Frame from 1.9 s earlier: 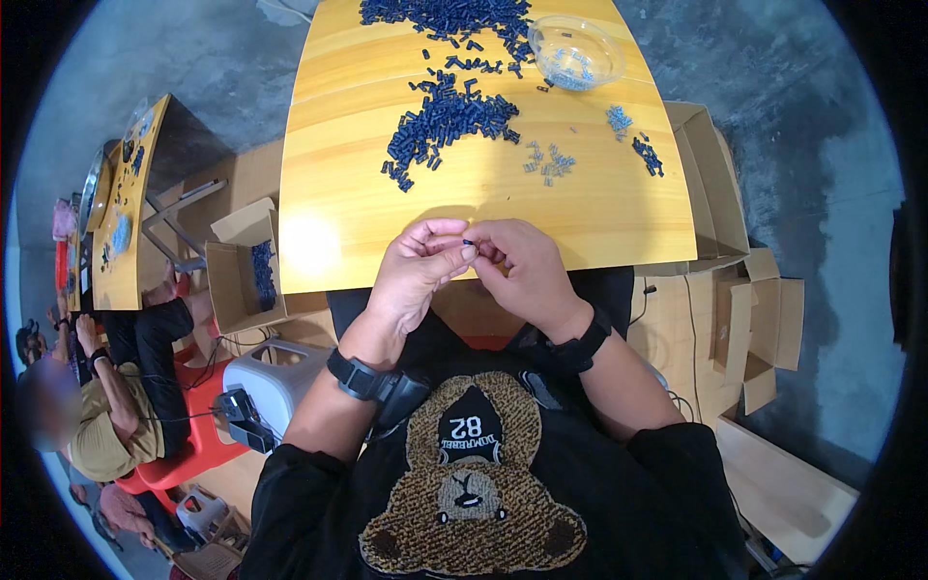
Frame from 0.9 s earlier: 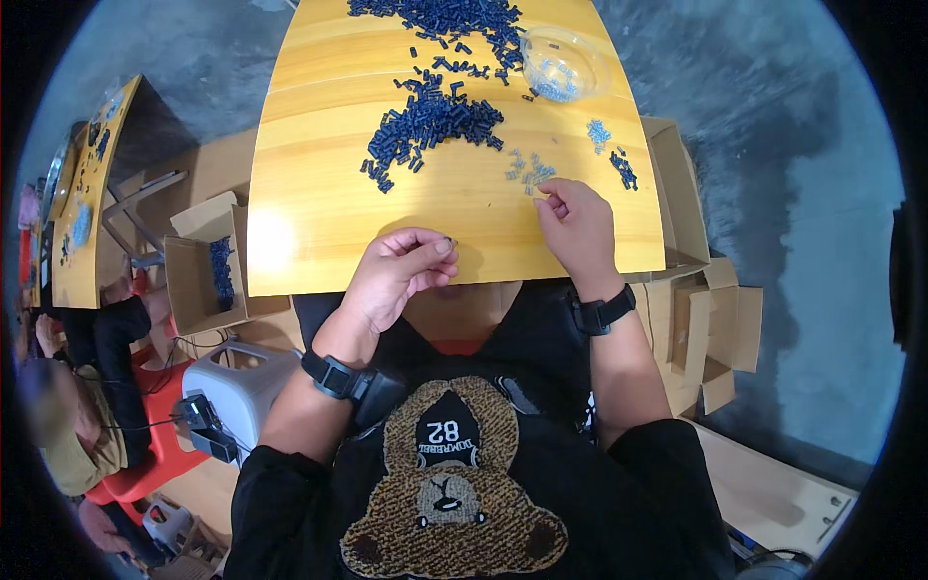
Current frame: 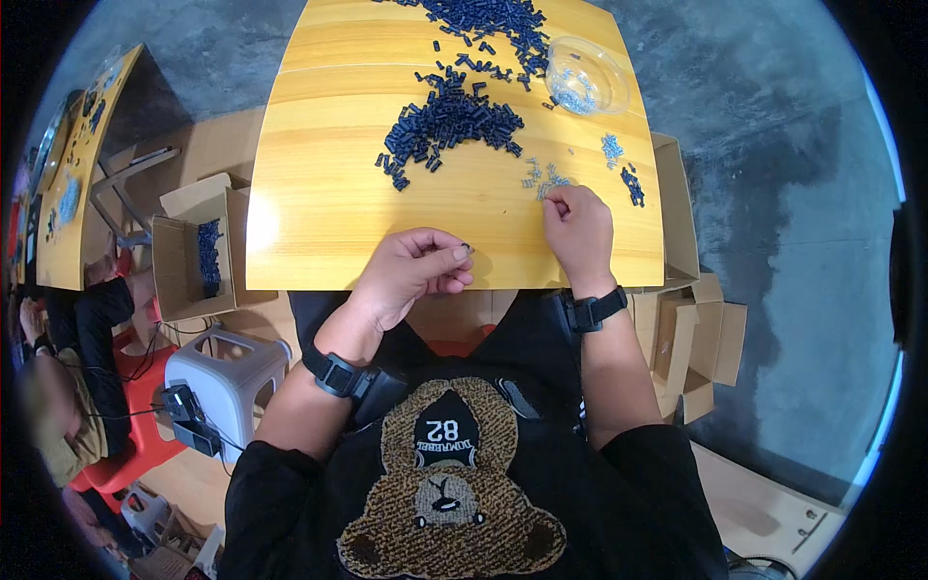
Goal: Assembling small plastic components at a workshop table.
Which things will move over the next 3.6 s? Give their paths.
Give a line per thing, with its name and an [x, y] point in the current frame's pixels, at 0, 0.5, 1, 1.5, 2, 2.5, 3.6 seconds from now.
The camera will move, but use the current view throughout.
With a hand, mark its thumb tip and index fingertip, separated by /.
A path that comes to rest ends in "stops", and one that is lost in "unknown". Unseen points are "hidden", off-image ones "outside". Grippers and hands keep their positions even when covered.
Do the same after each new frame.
small grey spring: hidden hidden [522, 224] [523, 224] [519, 223] [487, 258] [478, 263]
right hand: [555, 203]/[554, 203] [548, 206]/[551, 208] [531, 226]/[533, 225] [538, 230]/[537, 224] [533, 225]/[533, 225] [503, 264]/[504, 259] [494, 271]/[499, 269]

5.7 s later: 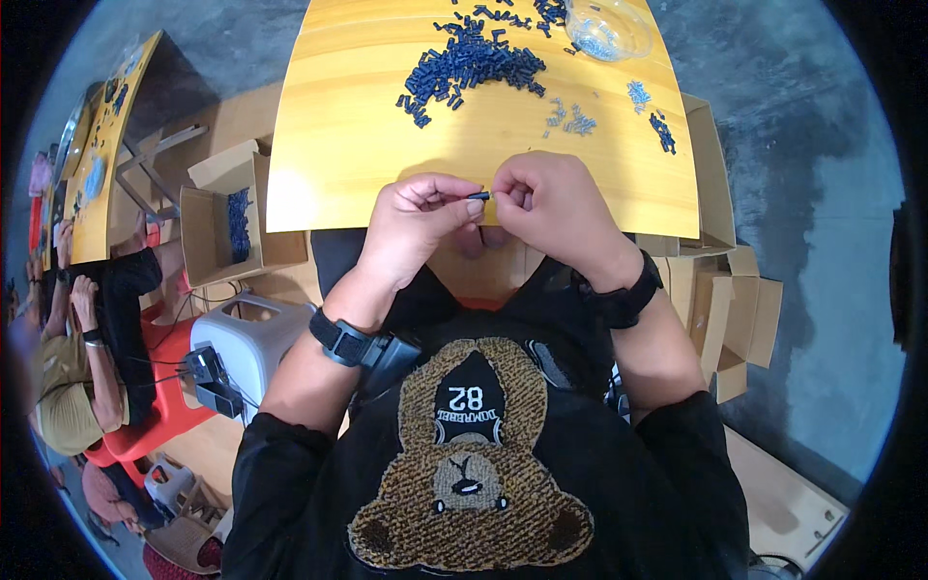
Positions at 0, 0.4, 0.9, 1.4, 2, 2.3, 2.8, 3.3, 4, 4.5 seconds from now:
dark blue plastic sleeve: [477, 196] [469, 179] [463, 171] [470, 175] [471, 163] [471, 164] [467, 164] [464, 165] [432, 151] hidden
left hand: [475, 207]/[478, 193] [463, 189]/[467, 175] [450, 176]/[456, 165] [450, 173]/[461, 168] [458, 166]/[470, 167] [459, 166]/[470, 169] [455, 168]/[466, 170] [453, 165]/[463, 170] [424, 153]/[431, 154] unknown
right hand: [503, 199]/[508, 196] [495, 183]/[491, 180] [470, 193]/[475, 156] [474, 191]/[477, 157] [479, 180]/[481, 152] [480, 180]/[480, 153] [478, 181]/[474, 159] [476, 178]/[474, 157] [481, 114]/[477, 104] [474, 108]/[474, 110]

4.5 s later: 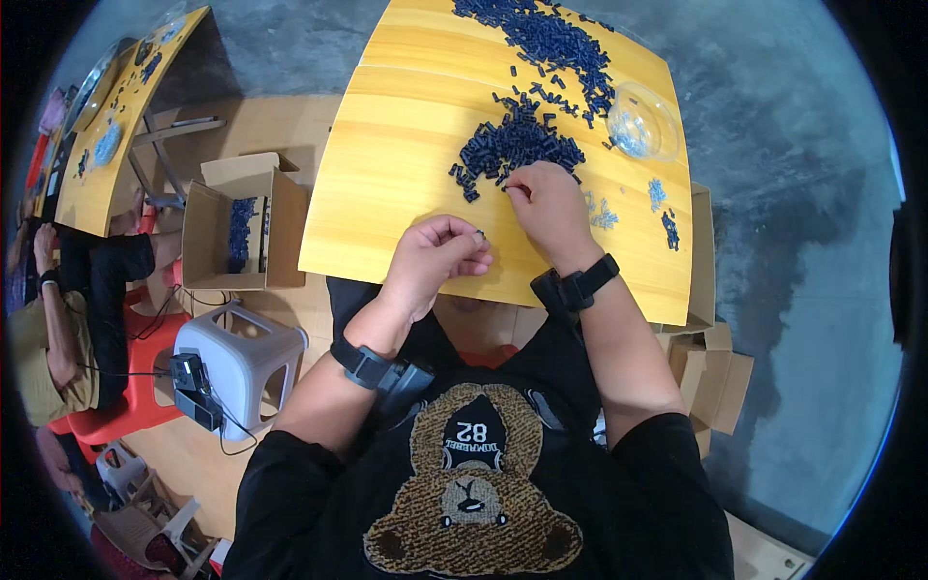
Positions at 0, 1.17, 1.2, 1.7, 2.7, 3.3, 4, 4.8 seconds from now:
dark blue plastic sleeve: hidden [476, 245] [476, 245] [510, 268] [518, 285] [513, 298] [514, 250] [520, 257]
small dark plastic insert: [505, 188] [516, 237] [517, 238] [525, 254] [533, 286] [526, 300] [517, 244] hidden
right hand: [518, 188]/[516, 189] [526, 240]/[527, 236] [526, 242]/[525, 239] [533, 260]/[528, 252] [550, 286]/[544, 279] [537, 304]/[531, 297] [521, 276]/[523, 237] [534, 253]/[535, 248]

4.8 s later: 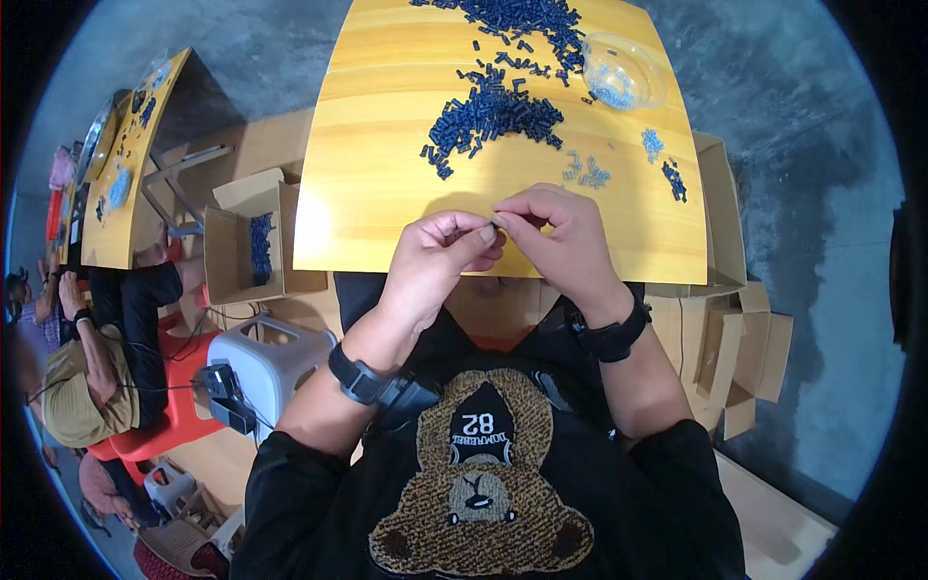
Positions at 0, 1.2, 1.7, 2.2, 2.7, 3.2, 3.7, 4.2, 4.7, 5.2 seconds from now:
dark blue plastic sleeve: [494, 226] [501, 234] [496, 260] [499, 284] [498, 278] hidden hidden hidden hidden hidden
left hand: [490, 232]/[495, 230] [492, 238]/[500, 242] [491, 263]/[500, 272] [494, 287]/[504, 294] [494, 277]/[505, 287] [495, 276]/[505, 284] [500, 275]/[506, 276] [450, 284]/[463, 288] [187, 256]/[209, 245] [434, 194]/[449, 182]
right hand: [507, 220]/[508, 215] [507, 252]/[507, 224] [502, 280]/[507, 260] [507, 304]/[521, 298] [507, 295]/[519, 294] [508, 294]/[522, 295] [511, 290]/[523, 291] [504, 308]/[520, 299] [519, 291]/[531, 290] [516, 295]/[522, 291]

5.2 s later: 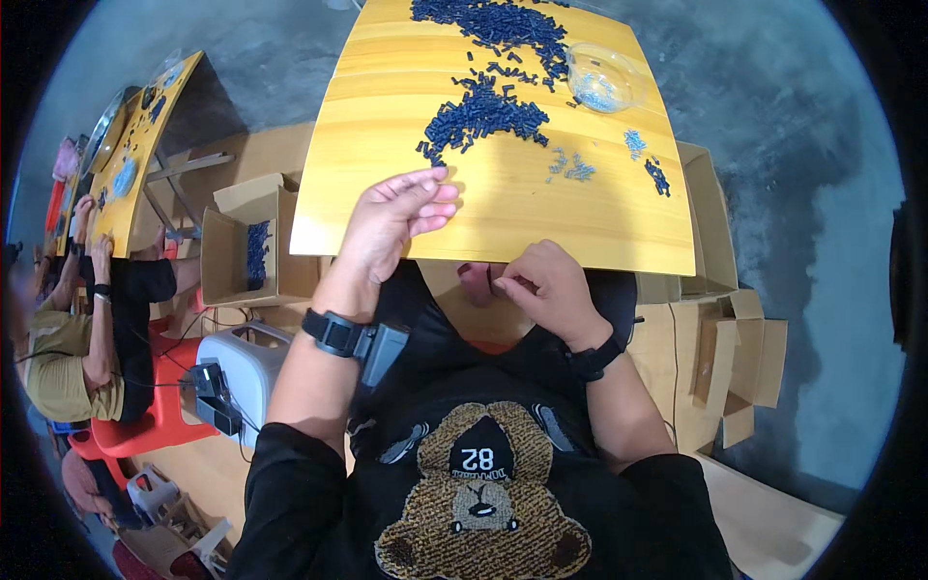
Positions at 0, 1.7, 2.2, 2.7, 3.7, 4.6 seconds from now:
dark blue plastic sleeve: hidden hidden hidden [458, 152] [479, 164] [485, 158]
right hand: [507, 282]/[513, 278] [474, 142]/[477, 144] [469, 145]/[473, 148] [468, 152]/[472, 154] [485, 183]/[489, 179] [494, 206]/[490, 196]

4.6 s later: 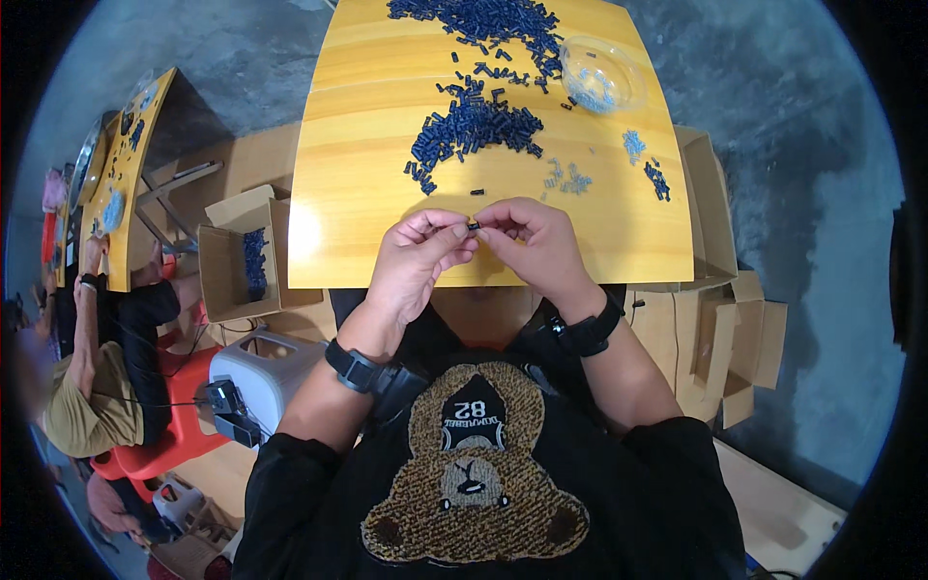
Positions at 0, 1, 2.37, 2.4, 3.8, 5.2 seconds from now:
dark blue plastic sleeve: [473, 226] [477, 213] hidden hidden [467, 191] [467, 191]
dark blue plastic sleeve: hidden hidden [451, 166] [453, 172] [466, 230] [472, 232]
left hand: [456, 225]/[464, 222] [428, 216]/[433, 209] [413, 203]/[419, 195] [413, 204]/[419, 195] [460, 238]/[460, 228] [463, 242]/[468, 233]
right hand: [486, 231]/[481, 220] [487, 219]/[492, 216] [460, 170]/[458, 162] [461, 175]/[460, 165] [482, 239]/[480, 229] [484, 243]/[480, 229]

